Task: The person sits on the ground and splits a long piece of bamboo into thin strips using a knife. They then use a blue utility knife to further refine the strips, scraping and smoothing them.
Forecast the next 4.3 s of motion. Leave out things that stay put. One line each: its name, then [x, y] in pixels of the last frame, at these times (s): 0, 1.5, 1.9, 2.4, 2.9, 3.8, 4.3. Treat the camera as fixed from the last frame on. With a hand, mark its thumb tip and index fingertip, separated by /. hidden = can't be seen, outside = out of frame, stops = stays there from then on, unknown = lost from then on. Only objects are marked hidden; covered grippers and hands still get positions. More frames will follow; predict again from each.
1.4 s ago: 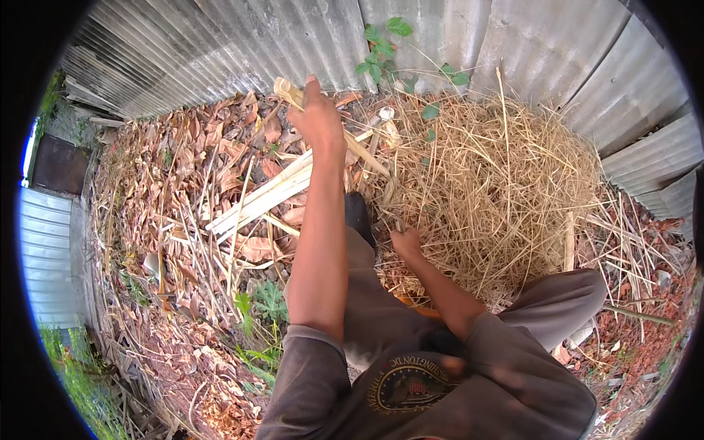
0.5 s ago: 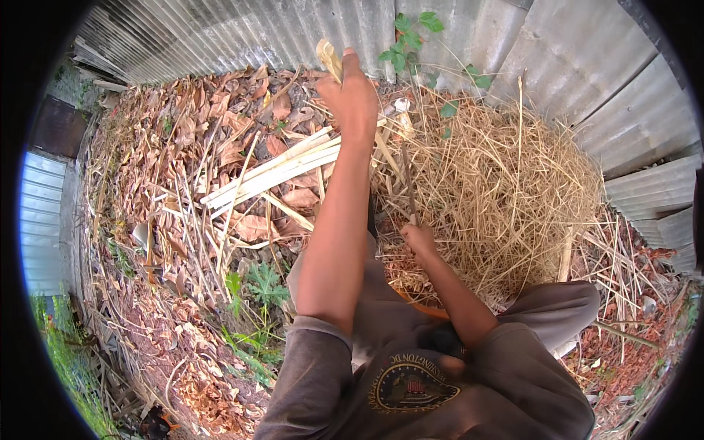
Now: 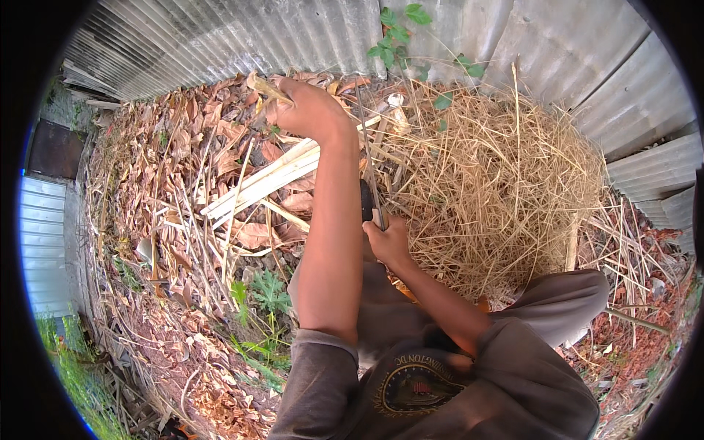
long flat bamboo strip: [319, 121] [323, 131] [326, 129] [347, 116] [341, 115] [326, 122] [295, 133]
machete with a long dark blade: [368, 165] [364, 169] [369, 163] [373, 149] [409, 192] [405, 203] [414, 211]
left hand: [282, 80]/[303, 91] [274, 95]/[293, 106] [282, 91]/[301, 103] [329, 62]/[320, 88] [325, 66]/[315, 91] [283, 81]/[307, 84] [216, 90]/[230, 95]
right hand: [365, 221]/[374, 233] [371, 211]/[377, 220] [382, 211]/[387, 219] [382, 211]/[389, 218] [408, 221]/[410, 227] [396, 228]/[398, 234] [419, 246]/[421, 251]

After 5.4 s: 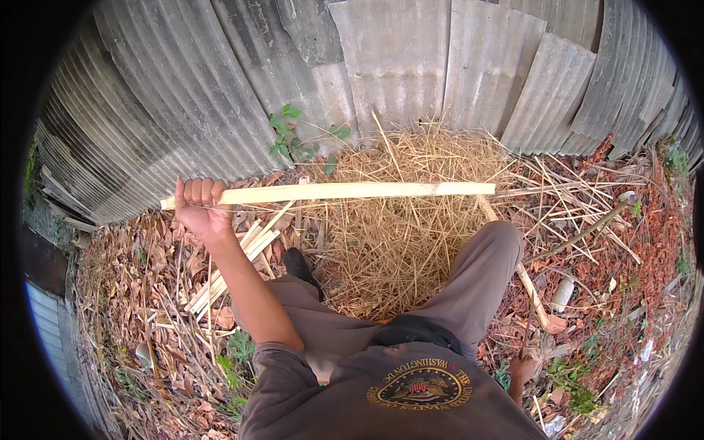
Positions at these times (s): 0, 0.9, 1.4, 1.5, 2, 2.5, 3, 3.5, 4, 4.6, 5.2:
long flat bamboo strip: [330, 191] [393, 228] [382, 231] [385, 231] [403, 243] [455, 153] [484, 85] [477, 118] [478, 123] [489, 120] [489, 154]
left hand: [179, 180]/[188, 205] [306, 180]/[322, 186] [313, 179]/[338, 164] [318, 179]/[341, 166] [331, 205]/[347, 191] [267, 239]/[285, 245] [236, 222]/[251, 222] [442, 233]/[420, 201] [440, 247]/[434, 258] [394, 286]/[375, 285] [268, 284]/[277, 287]
right hand: [517, 356]/[522, 359] [452, 257]/[459, 241] [422, 239]/[427, 256] [425, 237]/[429, 252] [431, 238]/[434, 243] [438, 100]/[434, 118] [542, 21]/[528, 25] [499, 61]/[486, 69] [488, 85]/[472, 102] [489, 82]/[483, 96] [503, 94]/[494, 101]

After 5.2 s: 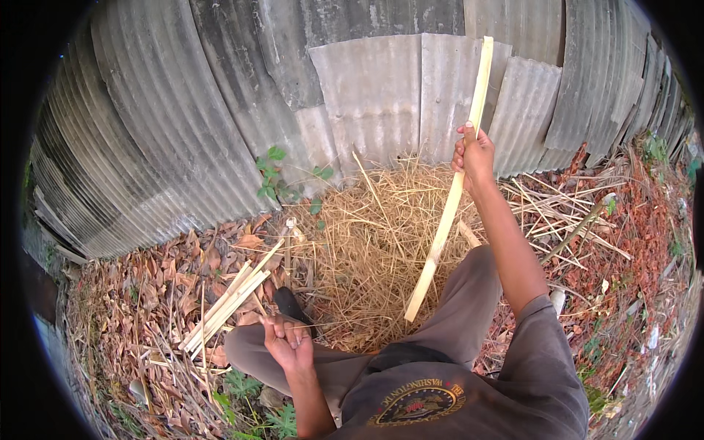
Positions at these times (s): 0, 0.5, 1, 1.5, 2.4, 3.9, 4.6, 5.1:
long flat bamboo strip: [459, 181] [460, 177] [434, 197] [335, 243] [239, 257] [235, 274] [240, 289] [223, 252]
machete with a long dark blade: hidden hidden hidden [511, 363] [516, 373] [331, 260] [352, 297] [350, 294]
left hand: [261, 320]/[270, 322] [370, 311]/[359, 281] [409, 288]/[415, 295] [278, 283]/[273, 270] [213, 267]/[209, 257] [227, 272]/[230, 273] [182, 284]/[207, 291] [203, 236]/[215, 238]
right hand: [467, 124]/[459, 132] [462, 144]/[445, 157] [474, 153]/[456, 159] [494, 365]/[509, 361] [501, 390]/[514, 390] [339, 287]/[346, 290] [351, 313]/[365, 308] [352, 312]/[358, 315]

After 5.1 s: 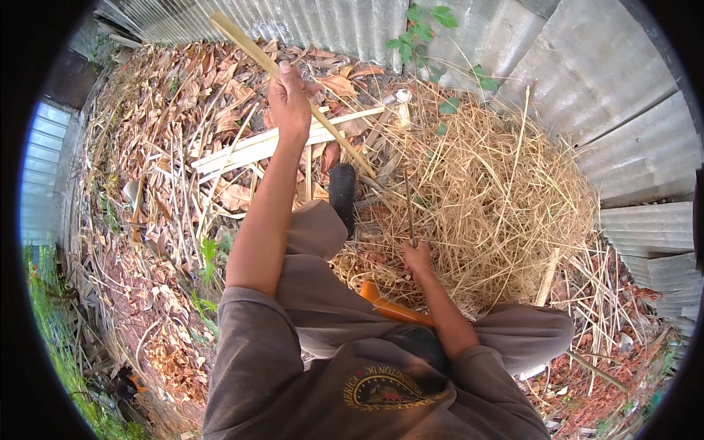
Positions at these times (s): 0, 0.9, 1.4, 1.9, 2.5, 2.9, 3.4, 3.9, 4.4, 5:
long flat bamboo strip: [303, 101] [290, 107] [282, 113] [281, 110] [302, 103] [302, 99] [308, 99] [314, 99] [315, 98] [305, 100]
machete with a long dark blade: [409, 209] [399, 200] [389, 212] [380, 201] [414, 150] [407, 158] [392, 204] [397, 180] [440, 160] [423, 187]
left hand: [284, 67]/[301, 75] [271, 87]/[290, 109] [258, 94]/[282, 114] [263, 95]/[285, 114] [294, 86]/[317, 109] [297, 83]/[324, 109] [301, 78]/[320, 102] [305, 81]/[324, 104] [310, 80]/[331, 101] [291, 76]/[318, 99]
right hand: [405, 243]/[409, 252] [389, 229]/[392, 235] [385, 239]/[384, 242] [376, 231]/[376, 234] [407, 207]/[406, 207] [392, 211]/[391, 212] [383, 230]/[385, 232] [389, 221]/[389, 223] [394, 211]/[395, 214] [411, 228]/[412, 234]

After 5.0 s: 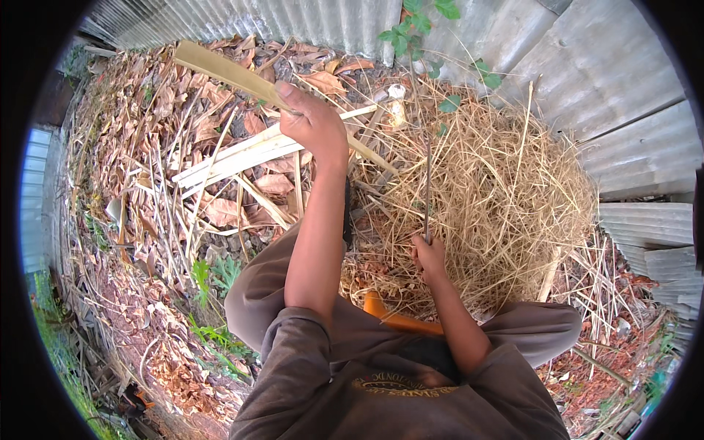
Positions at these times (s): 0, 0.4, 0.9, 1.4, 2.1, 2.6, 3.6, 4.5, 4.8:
long flat bamboo strip: [299, 112] [307, 109] [297, 113] [298, 112] [295, 108] [291, 114] [282, 114] [288, 111] [288, 114]
machete with a long dark blade: [427, 192] [444, 186] [415, 170] [404, 200] [440, 187] [461, 164] [448, 179] [455, 130] [398, 183]
left hand: [281, 83]/[314, 110] [292, 84]/[318, 100] [280, 91]/[314, 108] [278, 97]/[307, 121] [279, 89]/[310, 117] [277, 92]/[309, 116] [259, 94]/[293, 115] [276, 91]/[309, 119] [274, 93]/[304, 119]
right hand: [415, 237]/[417, 243] [411, 231]/[416, 243] [404, 219]/[410, 236] [395, 244]/[398, 251] [399, 228]/[401, 235] [398, 225]/[402, 230] [391, 228]/[397, 234] [416, 206]/[419, 219] [396, 229]/[398, 236]

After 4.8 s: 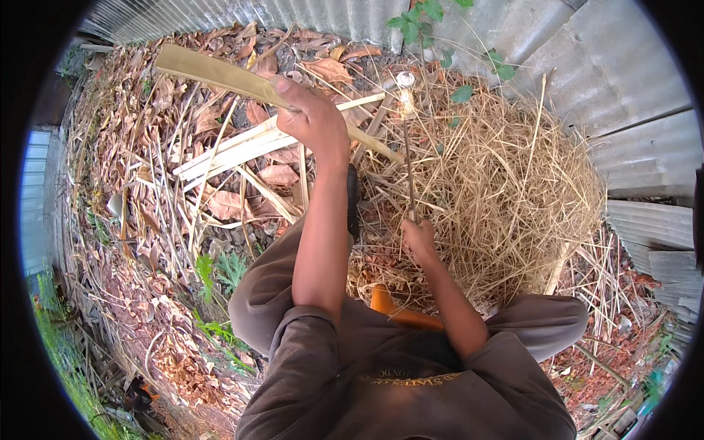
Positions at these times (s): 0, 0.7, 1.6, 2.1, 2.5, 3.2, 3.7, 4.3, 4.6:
long flat bamboo strip: [295, 104] [298, 98] [304, 94] [284, 94] [293, 106] [303, 96] [310, 92] [308, 100] [312, 92]
machete with a long dark blade: [408, 176] [475, 164] [471, 167] [498, 108] [520, 110] [483, 113] [402, 193] [412, 171] [395, 214]
left hand: [280, 82]/[312, 110] [284, 77]/[312, 98] [294, 77]/[327, 106] [270, 74]/[310, 99] [281, 81]/[305, 103] [289, 78]/[326, 107] [299, 75]/[334, 104] [297, 77]/[331, 109] [304, 71]/[335, 104]
right hand: [405, 223]/[408, 230] [412, 219]/[416, 226] [412, 223]/[414, 225] [449, 197]/[452, 198] [437, 205]/[442, 211] [441, 202]/[445, 205] [399, 232]/[403, 234] [404, 231]/[407, 234] [398, 243]/[401, 246]

